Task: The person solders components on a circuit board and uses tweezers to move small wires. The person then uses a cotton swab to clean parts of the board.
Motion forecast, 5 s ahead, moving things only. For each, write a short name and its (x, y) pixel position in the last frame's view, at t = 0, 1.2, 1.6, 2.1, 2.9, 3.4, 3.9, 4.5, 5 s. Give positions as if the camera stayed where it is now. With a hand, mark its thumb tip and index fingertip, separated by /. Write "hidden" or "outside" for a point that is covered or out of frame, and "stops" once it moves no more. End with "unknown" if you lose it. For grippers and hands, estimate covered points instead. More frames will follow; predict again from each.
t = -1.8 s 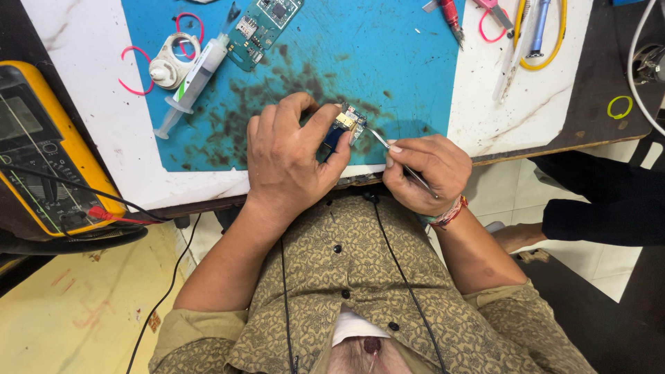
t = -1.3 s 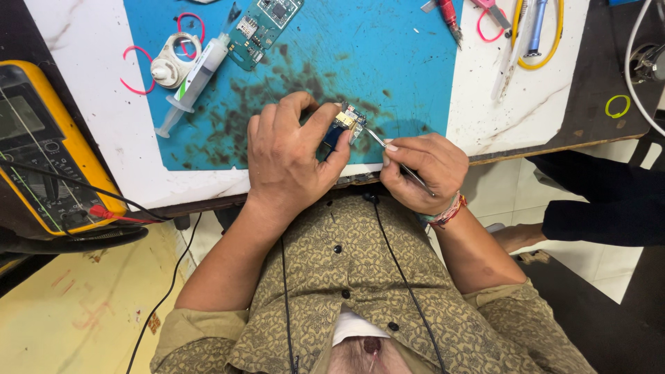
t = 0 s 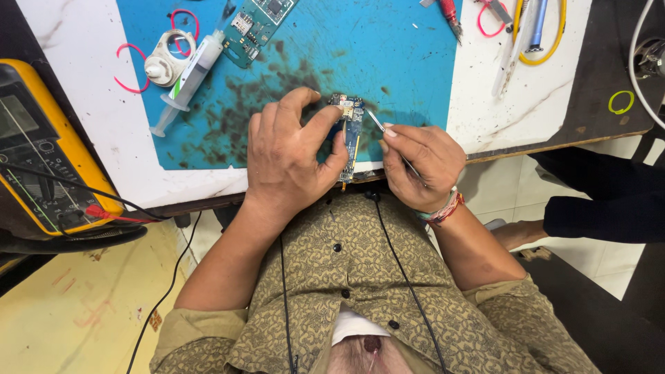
curved metal tweezers: (395, 145) (396, 149) (397, 150) (395, 147) (412, 143) (408, 129) (406, 130) (417, 129) (408, 138)
clear plastic syringe: (189, 82) (189, 82) (189, 82) (189, 82) (259, 100) (293, 114) (292, 115) (224, 87) (208, 94)
left hand: (342, 137)/(338, 109) (343, 138)/(338, 110) (343, 137)/(338, 109) (343, 136)/(338, 109) (275, 105)/(262, 79) (314, 122)/(311, 100) (315, 123)/(312, 101) (253, 98)/(230, 66) (347, 130)/(340, 112)
right hand: (386, 139)/(389, 130) (387, 140)/(388, 135) (387, 141)/(388, 134) (387, 141)/(389, 136) (398, 138)/(407, 123) (393, 123)/(396, 111) (386, 115)/(389, 103) (406, 128)/(414, 119) (401, 131)/(403, 124)

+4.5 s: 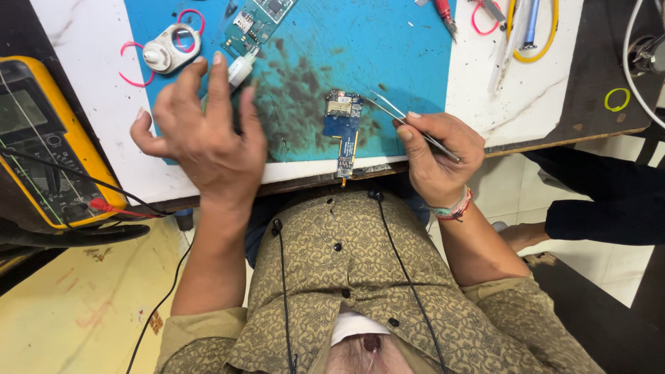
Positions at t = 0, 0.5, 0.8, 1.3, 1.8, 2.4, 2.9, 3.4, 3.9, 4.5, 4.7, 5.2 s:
curved metal tweezers: (412, 126) (403, 135) (401, 137) (396, 136) stops
clear plastic syringe: (223, 85) (208, 91) stops
left hand: (251, 96)/(229, 65) (343, 127)/(337, 110) stops
right hand: (402, 126)/(409, 116) (396, 129)/(398, 121) (391, 129)/(393, 123) (390, 130)/(391, 124) (389, 131)/(390, 127) stops

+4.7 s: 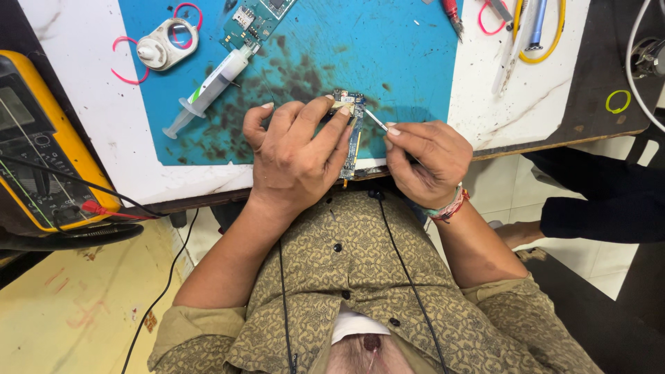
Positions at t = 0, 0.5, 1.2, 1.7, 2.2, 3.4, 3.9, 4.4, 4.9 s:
left hand: (348, 128)/(343, 109) (348, 128)/(342, 108) (348, 128)/(342, 108) (347, 128)/(342, 108) (348, 127)/(343, 106) (258, 29)/outside unknown
right hand: (390, 134)/(392, 130) (390, 134)/(391, 130) (389, 134)/(392, 130) (389, 134)/(392, 130) (390, 134)/(392, 131) (402, 137)/(411, 130) (400, 137)/(410, 131) (400, 137)/(410, 131) (395, 131)/(398, 129)

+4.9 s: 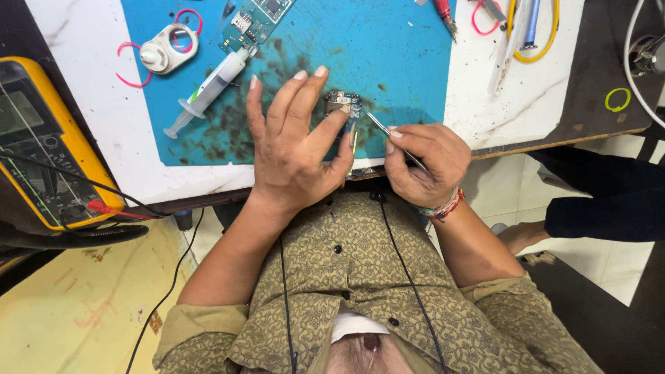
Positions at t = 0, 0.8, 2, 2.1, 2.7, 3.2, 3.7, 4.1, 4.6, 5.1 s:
curved metal tweezers: (401, 145) (395, 142) (390, 142) (390, 144) (393, 136) (386, 132) (385, 132) (386, 132) (415, 27) (415, 27)
right hand: (391, 132)/(393, 130) (389, 137)/(391, 135) (382, 138)/(382, 134) (382, 139)/(383, 134) (384, 130)/(391, 126) (379, 128)/(382, 121) (378, 126)/(381, 120) (381, 126)/(384, 120) (414, 113)/(420, 96) (407, 120)/(409, 111)

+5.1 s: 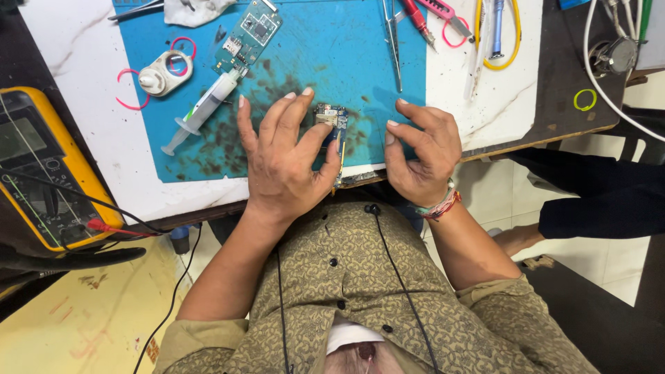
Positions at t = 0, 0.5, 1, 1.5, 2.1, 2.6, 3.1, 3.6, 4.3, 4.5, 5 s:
curved metal tweezers: (394, 44) (394, 44) (394, 44) (394, 44) (394, 44) (417, 93) (404, 134) (386, 136) (373, 143) stops
right hand: (392, 131)/(394, 123) (390, 129)/(390, 120) (388, 130)/(388, 123) (388, 130)/(388, 123) (392, 105)/(412, 81) (429, 85)/(434, 83) (380, 126)/(380, 113) (364, 130)/(369, 116) (353, 127)/(357, 118) (351, 127)/(355, 118) (348, 125)/(353, 115)

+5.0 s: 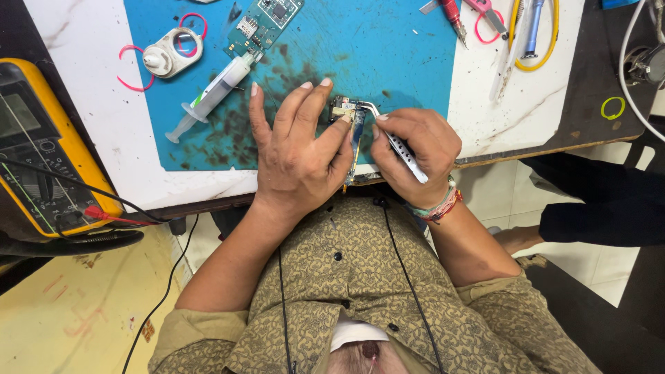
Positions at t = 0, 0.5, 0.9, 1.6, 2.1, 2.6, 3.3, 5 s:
right hand: (370, 119)/(377, 109) (371, 123)/(377, 111) (371, 123)/(377, 111) (371, 123)/(375, 111) (370, 123)/(373, 110) (370, 121)/(373, 108) (369, 123)/(373, 110) (378, 132)/(382, 122)

